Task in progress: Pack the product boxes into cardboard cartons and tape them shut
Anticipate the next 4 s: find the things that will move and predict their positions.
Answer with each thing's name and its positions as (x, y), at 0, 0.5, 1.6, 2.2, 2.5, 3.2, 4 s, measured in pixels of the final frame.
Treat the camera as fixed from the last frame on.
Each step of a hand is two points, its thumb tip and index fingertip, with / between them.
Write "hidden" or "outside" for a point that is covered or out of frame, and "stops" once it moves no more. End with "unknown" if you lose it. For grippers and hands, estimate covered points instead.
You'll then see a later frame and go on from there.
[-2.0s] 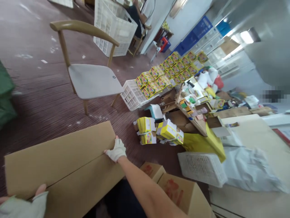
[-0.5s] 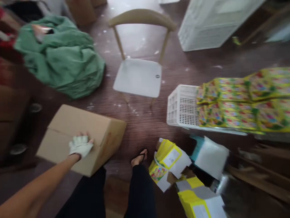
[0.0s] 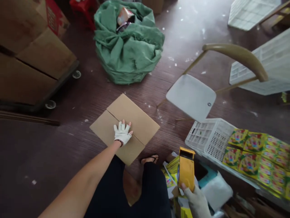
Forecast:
brown cardboard carton: (125, 128) (122, 128) (107, 116) (106, 116) (107, 116) (127, 127) (124, 127)
yellow tape dispenser: (186, 171) (151, 155) (108, 140) (109, 144) (111, 143) (122, 125) (120, 125)
left hand: (131, 131)/(129, 122) (120, 122)/(118, 114) (112, 119)/(107, 125) (115, 120)/(104, 126) (108, 112)/(105, 120) (115, 108)/(113, 110) (113, 106)/(113, 111)
right hand: (183, 183)/(183, 186) (141, 177)/(147, 172) (104, 155)/(110, 147) (104, 157)/(111, 151) (109, 158)/(114, 150) (121, 131)/(126, 133) (121, 128)/(128, 134)

